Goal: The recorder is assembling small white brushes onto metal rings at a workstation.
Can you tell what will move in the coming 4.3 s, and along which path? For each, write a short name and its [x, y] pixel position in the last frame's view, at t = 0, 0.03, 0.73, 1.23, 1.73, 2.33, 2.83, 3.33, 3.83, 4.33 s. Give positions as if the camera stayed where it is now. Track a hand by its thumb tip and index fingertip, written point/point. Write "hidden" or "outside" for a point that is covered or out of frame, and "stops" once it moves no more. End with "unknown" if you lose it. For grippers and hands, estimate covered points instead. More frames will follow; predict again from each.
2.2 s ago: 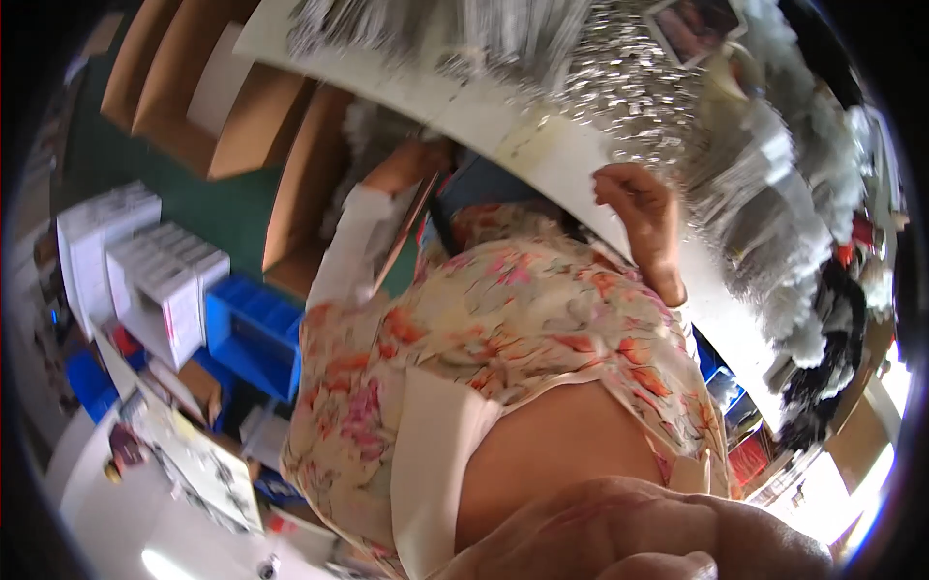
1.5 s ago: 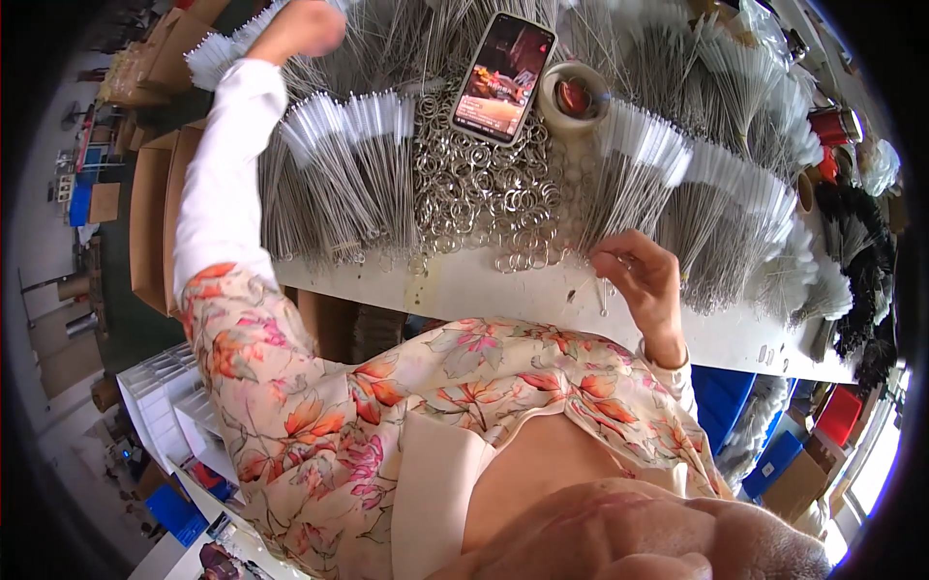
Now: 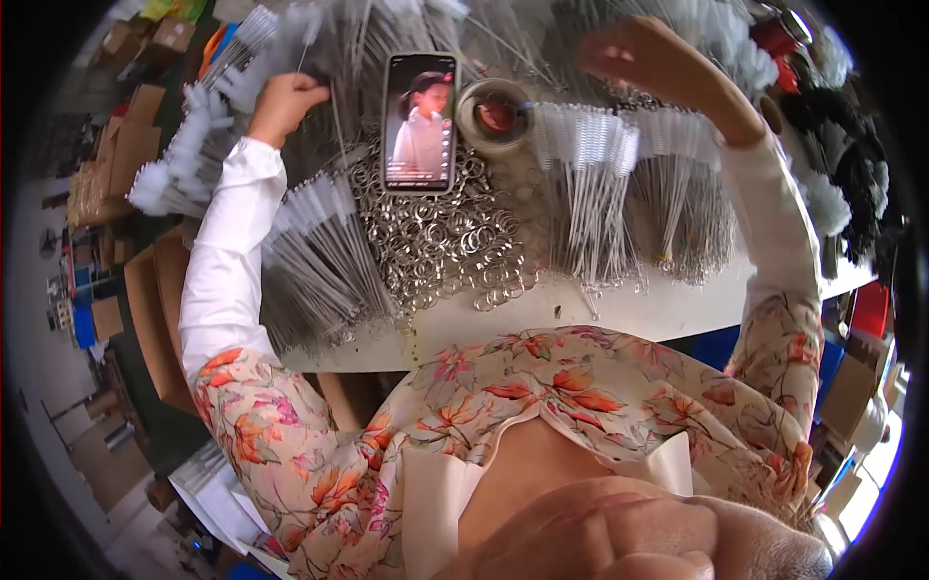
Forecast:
bunch of small white wire brushes: [305, 61] [310, 57] [133, 150] [173, 307] [201, 332] [210, 329] [215, 354] [221, 338] [229, 344] [232, 360]
left hand: [329, 87]/[323, 89] [329, 94]/[324, 95] [171, 163]/[177, 150] [192, 328]/[208, 301] [218, 350]/[237, 330] [229, 351]/[244, 329] [237, 372]/[247, 352] [241, 359]/[258, 340] [250, 366]/[264, 347] [256, 382]/[272, 365]
right hand: [593, 71]/[598, 71] [581, 60]/[588, 61] [541, 7]/[541, 22] outside [759, 68]/[766, 66] [770, 53]/[776, 58] [769, 85]/[774, 95] [783, 83]/[784, 83] outside outside

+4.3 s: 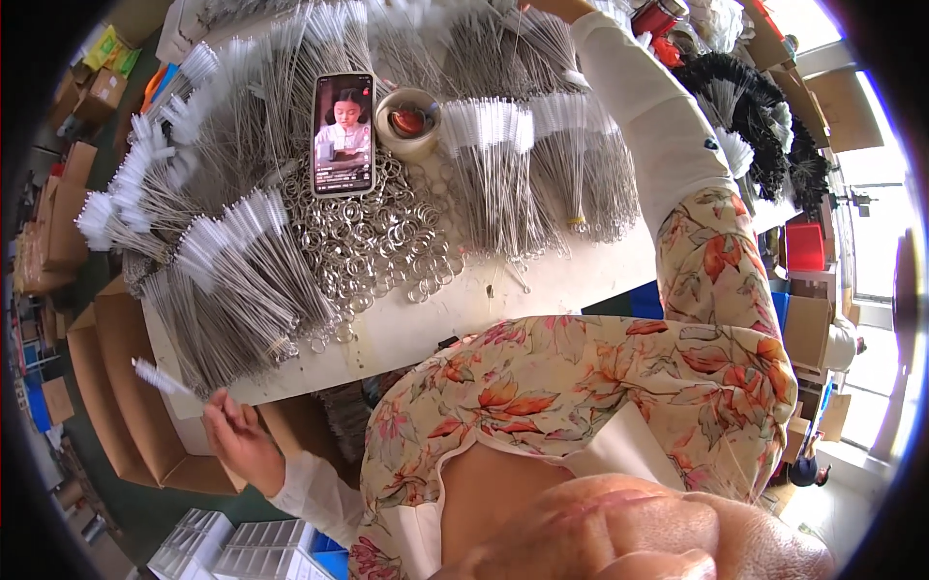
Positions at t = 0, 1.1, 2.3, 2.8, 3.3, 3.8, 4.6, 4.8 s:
bunch of small white wire brushes: [180, 389] hidden [543, 277] [505, 275] [526, 255] [430, 293] [448, 288] [479, 288]
metal ring: hidden hidden [410, 231] [414, 264] [406, 299] [395, 283] stops
left hand: [206, 410]/[220, 391] [418, 308]/[311, 228] [411, 229]/[409, 221] [404, 274]/[405, 258] [404, 305]/[407, 282] [398, 299]/[389, 272] stops
right hand: [527, 4]/outside [450, 255]/[440, 253] [490, 273]/[485, 267] [439, 303]/[434, 293] [444, 325]/[432, 318] [421, 295]/[407, 296] [421, 295]/[413, 289] [420, 290]/[411, 280]

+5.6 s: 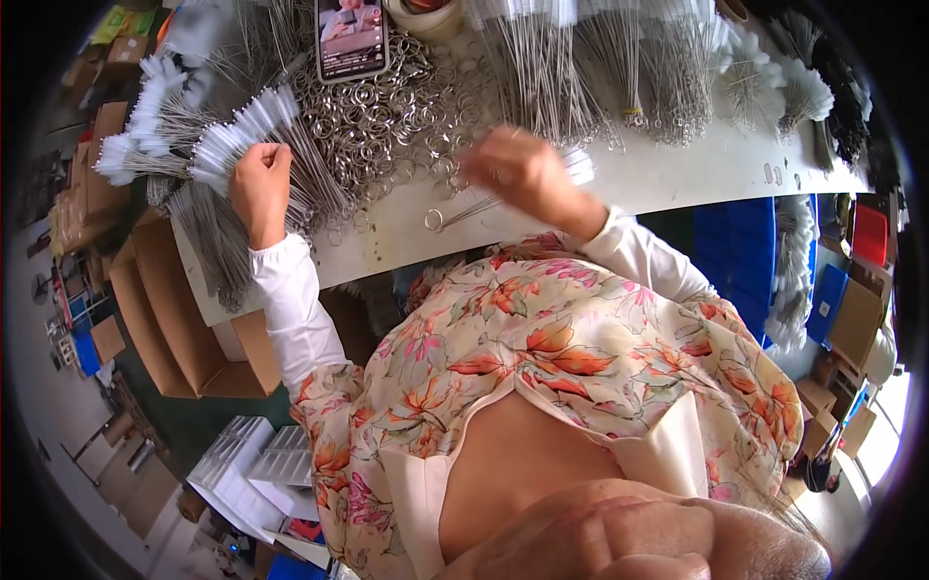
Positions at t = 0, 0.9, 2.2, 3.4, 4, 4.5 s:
bunch of small white wire brushes: hidden hidden [143, 260] [195, 211] [373, 101] [468, 228]
left hand: [285, 145]/[279, 151] [227, 219]/[221, 225] [164, 249]/[173, 247] [212, 237]/[230, 215] [445, 144]/[444, 107] [480, 150]/[479, 130]
right hand: [477, 171]/[466, 160] outside [762, 88]/[761, 97] [771, 84]/[767, 90] [558, 56]/[521, 40] [492, 79]/[450, 94]

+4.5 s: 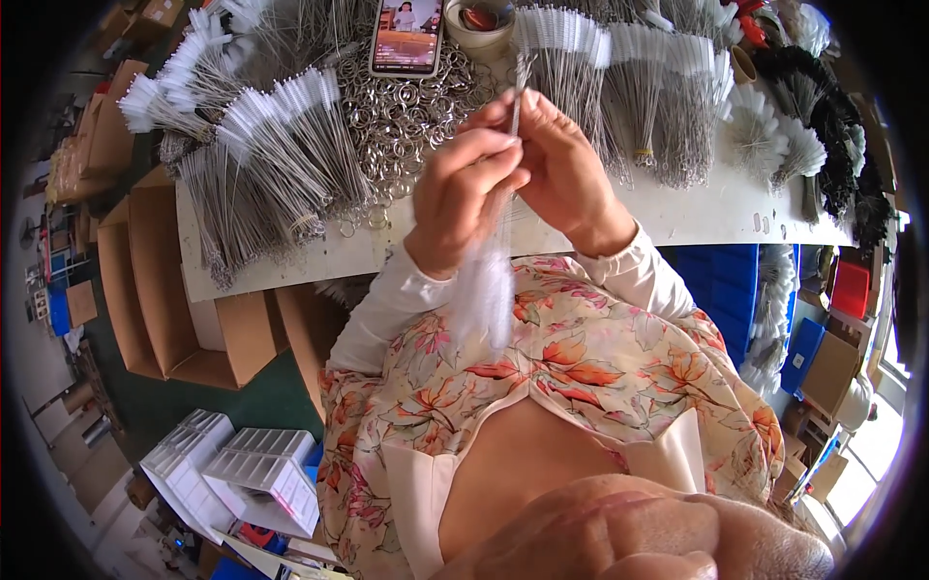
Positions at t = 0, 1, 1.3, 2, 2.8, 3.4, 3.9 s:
bunch of small white wire brushes: [539, 212] [539, 212] [528, 210] [526, 201] [476, 162] [463, 165] [455, 155]
metal ring: [453, 229] [453, 229] [447, 226] [474, 186] [470, 141] [457, 135] [440, 145]
bunch of small white wire brushes: [496, 232] [684, 219] [638, 228] [567, 220] [516, 147] [493, 151] [486, 149]
left hand: [516, 163]/[523, 143] [465, 197]/[446, 179] [446, 218]/[433, 218] [460, 183]/[479, 170] [452, 150]/[451, 96] [448, 159]/[434, 102] [439, 152]/[417, 104]
right hand: [539, 101]/[500, 108] [606, 216]/[608, 215] [557, 222]/[559, 218] [515, 212]/[505, 213] [509, 126]/[489, 135] [480, 128]/[471, 138] [485, 119]/[468, 128]

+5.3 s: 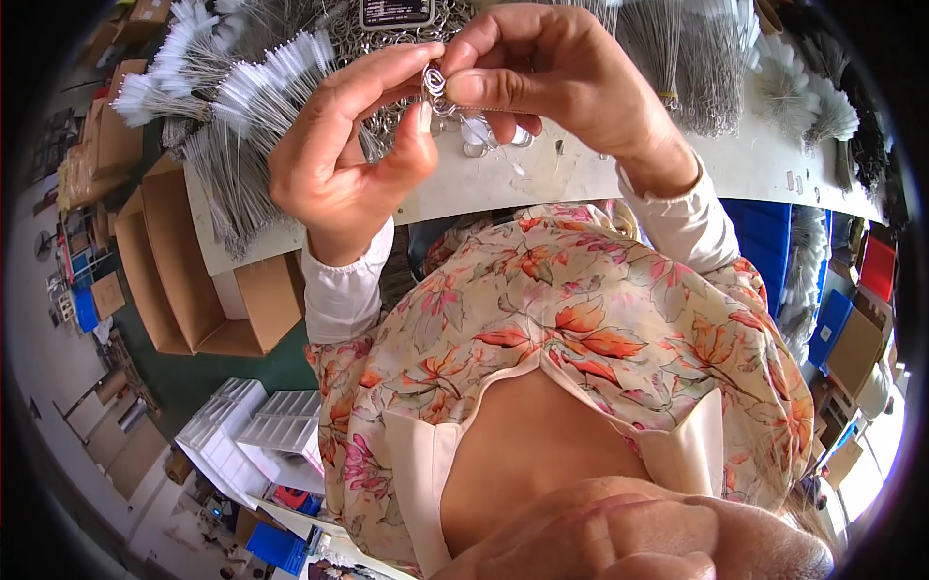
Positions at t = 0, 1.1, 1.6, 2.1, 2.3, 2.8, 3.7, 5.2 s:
bunch of small white wire brushes: [462, 130] [467, 136] [460, 125] [468, 118] [405, 147] hidden hidden hidden
metal ring: [427, 87] [434, 89] [442, 76] [435, 56] [393, 60] hidden hidden hidden
bunch of small white wire brushes: [482, 133] [485, 164] [475, 122] [502, 125] [470, 145] hidden hidden hidden
left hand: [425, 92]/[408, 52] [419, 89]/[419, 52] [424, 72]/[433, 61] [384, 44]/[414, 30] [317, 61]/[349, 45] [368, 236]/[371, 238] [223, 265]/[241, 232] outside
right hand: [456, 84]/[441, 86] [465, 111]/[459, 98] [477, 84]/[473, 82] [475, 89]/[461, 82] [419, 106]/[412, 86] [473, 159]/[465, 152] [469, 116]/[464, 112] outside

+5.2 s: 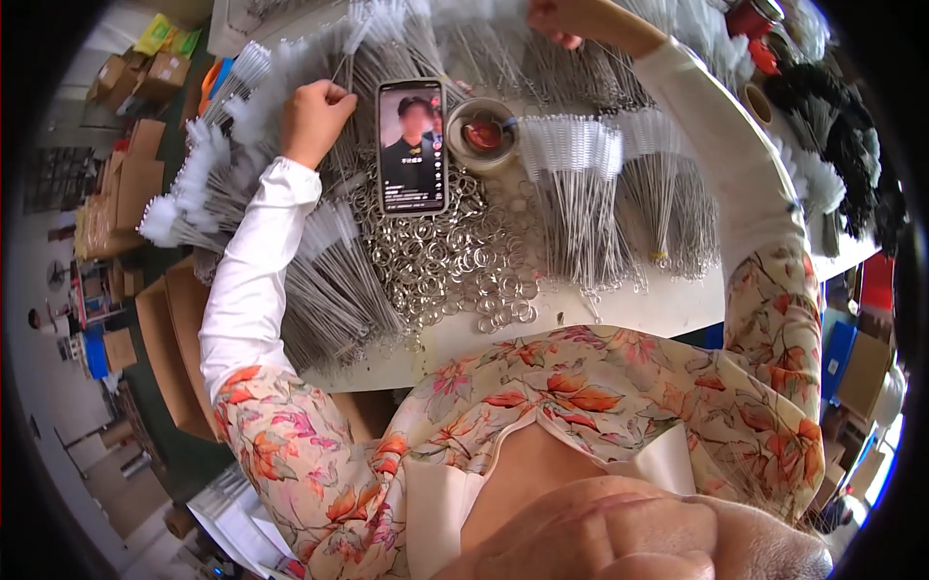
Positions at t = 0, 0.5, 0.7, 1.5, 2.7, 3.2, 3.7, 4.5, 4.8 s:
bunch of small white wire brushes: [348, 80] [293, 30] [316, 42] [210, 58] [198, 235] [247, 211] [262, 245] [230, 260] [232, 256]
left hand: [354, 96]/[341, 97] [302, 42]/[303, 50] [307, 54]/[312, 61] [229, 93]/[234, 70] [217, 267]/[238, 246] [262, 257]/[291, 248] [274, 295]/[304, 282] [243, 282]/[265, 272] [244, 281]/[262, 270]
right hand: [542, 26]/[541, 33] [516, 22]/[516, 26] [520, 25]/[522, 27] outside outside [713, 64]/[722, 56] [763, 53]/[763, 53] [776, 56]/[778, 57] [765, 72]/[768, 84]

